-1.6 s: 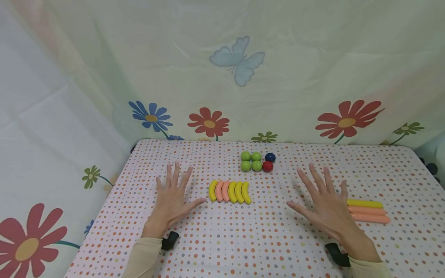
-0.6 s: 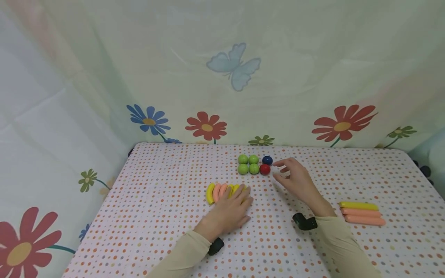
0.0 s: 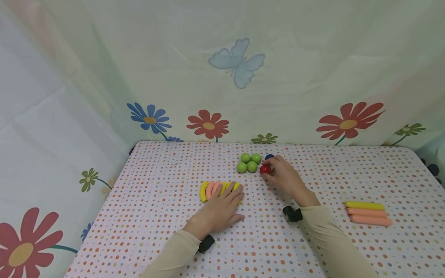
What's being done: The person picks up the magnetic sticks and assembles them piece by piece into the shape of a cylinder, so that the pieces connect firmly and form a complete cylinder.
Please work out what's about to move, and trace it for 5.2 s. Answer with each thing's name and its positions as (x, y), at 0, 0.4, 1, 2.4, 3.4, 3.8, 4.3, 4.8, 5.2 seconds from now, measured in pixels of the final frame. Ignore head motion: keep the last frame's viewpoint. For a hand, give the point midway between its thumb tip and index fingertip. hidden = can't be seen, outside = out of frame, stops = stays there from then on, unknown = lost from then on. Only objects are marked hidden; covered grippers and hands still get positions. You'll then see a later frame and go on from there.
red ball: (265, 170) (267, 170) (270, 171) (262, 195) (281, 192) (293, 193) (292, 191) (285, 188) (285, 188)
green ball: (241, 168) (241, 168) (241, 168) (241, 168) (241, 168) (244, 166) (242, 175) (253, 191) (256, 188)
yellow curved stick: (236, 187) (230, 187) hidden (249, 197) (263, 193) (275, 194) (274, 189) (268, 184) (268, 184)
yellow curved stick: (225, 188) (217, 188) (215, 191) stops
left hand: (254, 204) (248, 203) (247, 196) (258, 199) (252, 173) (253, 167) (250, 174) (263, 190) (265, 189)
right hand: (274, 170) (275, 170) (278, 173) (268, 198) (285, 196) (297, 197) (296, 194) (290, 189) (290, 190)

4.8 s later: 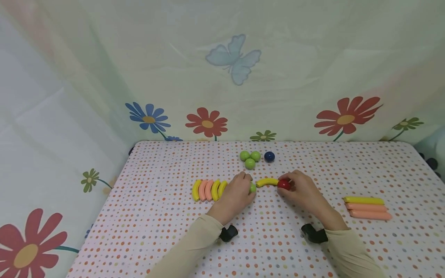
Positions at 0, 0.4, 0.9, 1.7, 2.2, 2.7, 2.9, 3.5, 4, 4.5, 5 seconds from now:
red ball: (284, 185) (284, 185) (284, 188) (285, 200) (287, 201) (283, 203) (282, 205) (281, 207) (280, 207) (293, 213) (303, 216)
green ball: (252, 188) (254, 185) (254, 185) (259, 183) (262, 182) (259, 182) (257, 185) (257, 185) (257, 185) (274, 185) (287, 185)
green ball: (250, 164) (250, 164) (250, 164) (250, 164) (250, 164) (250, 164) (250, 164) (250, 164) (250, 164) (252, 164) (250, 176)
yellow curved stick: (267, 181) (268, 181) (268, 183) (276, 186) (279, 185) (276, 187) (274, 189) (273, 189) (269, 188) (285, 191) (300, 198)
yellow curved stick: (222, 188) (222, 188) (222, 188) (227, 187) (234, 190) (244, 189) (247, 190) (245, 190) (246, 189) (258, 187) (272, 184)
left hand: (262, 188) (264, 186) (265, 185) (238, 189) (244, 190) (255, 189) (257, 189) (256, 189) (256, 189) (262, 165) (263, 167)
right hand: (289, 186) (289, 186) (287, 188) (287, 188) (290, 189) (285, 190) (284, 191) (283, 192) (269, 183) (286, 187) (300, 188)

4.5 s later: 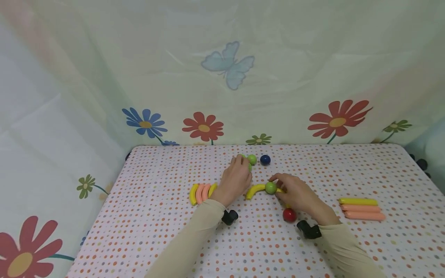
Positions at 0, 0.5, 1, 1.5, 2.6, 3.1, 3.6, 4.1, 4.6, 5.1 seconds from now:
red ball: (289, 215) (299, 218) (292, 217) (284, 217) (277, 216) stops
green ball: (270, 188) (284, 188) (281, 187) (276, 187) stops
green ball: (248, 167) (247, 180) (246, 193) (243, 193) (248, 188) stops
yellow curved stick: (282, 193) (297, 200) (294, 200) (288, 202) (284, 202) (283, 202) (283, 202) (283, 202) (283, 202) (275, 209)
yellow curved stick: (254, 189) (267, 187) (266, 184) (260, 183) stops
yellow curved stick: (212, 190) (212, 190) (212, 190) (212, 190) (212, 190) (212, 190) (223, 195) (235, 200) stops
left hand: (258, 168) (260, 170) (258, 194) (256, 193) (260, 189) (256, 187) (230, 189) (244, 200) (248, 196) (249, 196)
right hand: (282, 189) (296, 190) (295, 189) (289, 189) (288, 190) (287, 190) (286, 190) (287, 189) (287, 190) (283, 219)

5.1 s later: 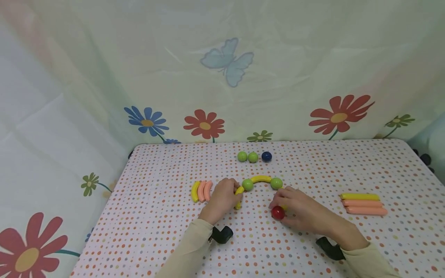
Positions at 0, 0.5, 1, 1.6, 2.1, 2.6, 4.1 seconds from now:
red ball: (277, 212) (257, 211) (240, 208) (241, 208) (238, 206) stops
green ball: (276, 183) (277, 192) (273, 199) (271, 202) (269, 210) stops
yellow curved stick: (276, 205) (267, 213) (252, 212) (258, 214) (253, 217) stops
yellow curved stick: (261, 178) (265, 182) (265, 187) (267, 193) (270, 198) (265, 190) (266, 193)
right hand: (284, 215) (263, 215) (248, 209) (255, 182) (260, 186) (263, 193) (279, 202)

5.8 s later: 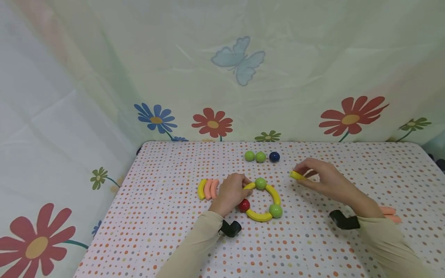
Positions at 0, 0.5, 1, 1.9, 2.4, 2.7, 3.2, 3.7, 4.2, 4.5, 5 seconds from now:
yellow straight stick: (302, 179) (260, 168) (259, 171) stops
pink straight stick: (386, 210) (386, 210) (386, 210) (386, 210) (386, 210) (386, 210) (358, 202) (297, 199) (277, 200) (277, 200) (280, 197)
right hand: (306, 179) (270, 165) (268, 173) (278, 171) (357, 201) (387, 207) (370, 204) (306, 203) (288, 205) (286, 205) (292, 202)

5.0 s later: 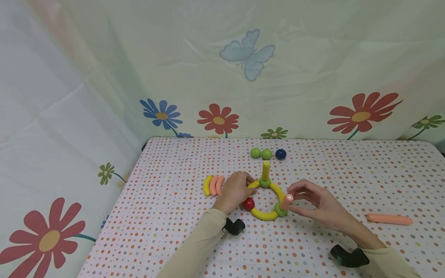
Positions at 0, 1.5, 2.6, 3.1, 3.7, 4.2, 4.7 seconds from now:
pink straight stick: (389, 219) (340, 194) (249, 195) (251, 194) stops
right hand: (299, 200) (340, 192) (257, 195) (260, 193) (285, 177) (296, 150) (288, 158)

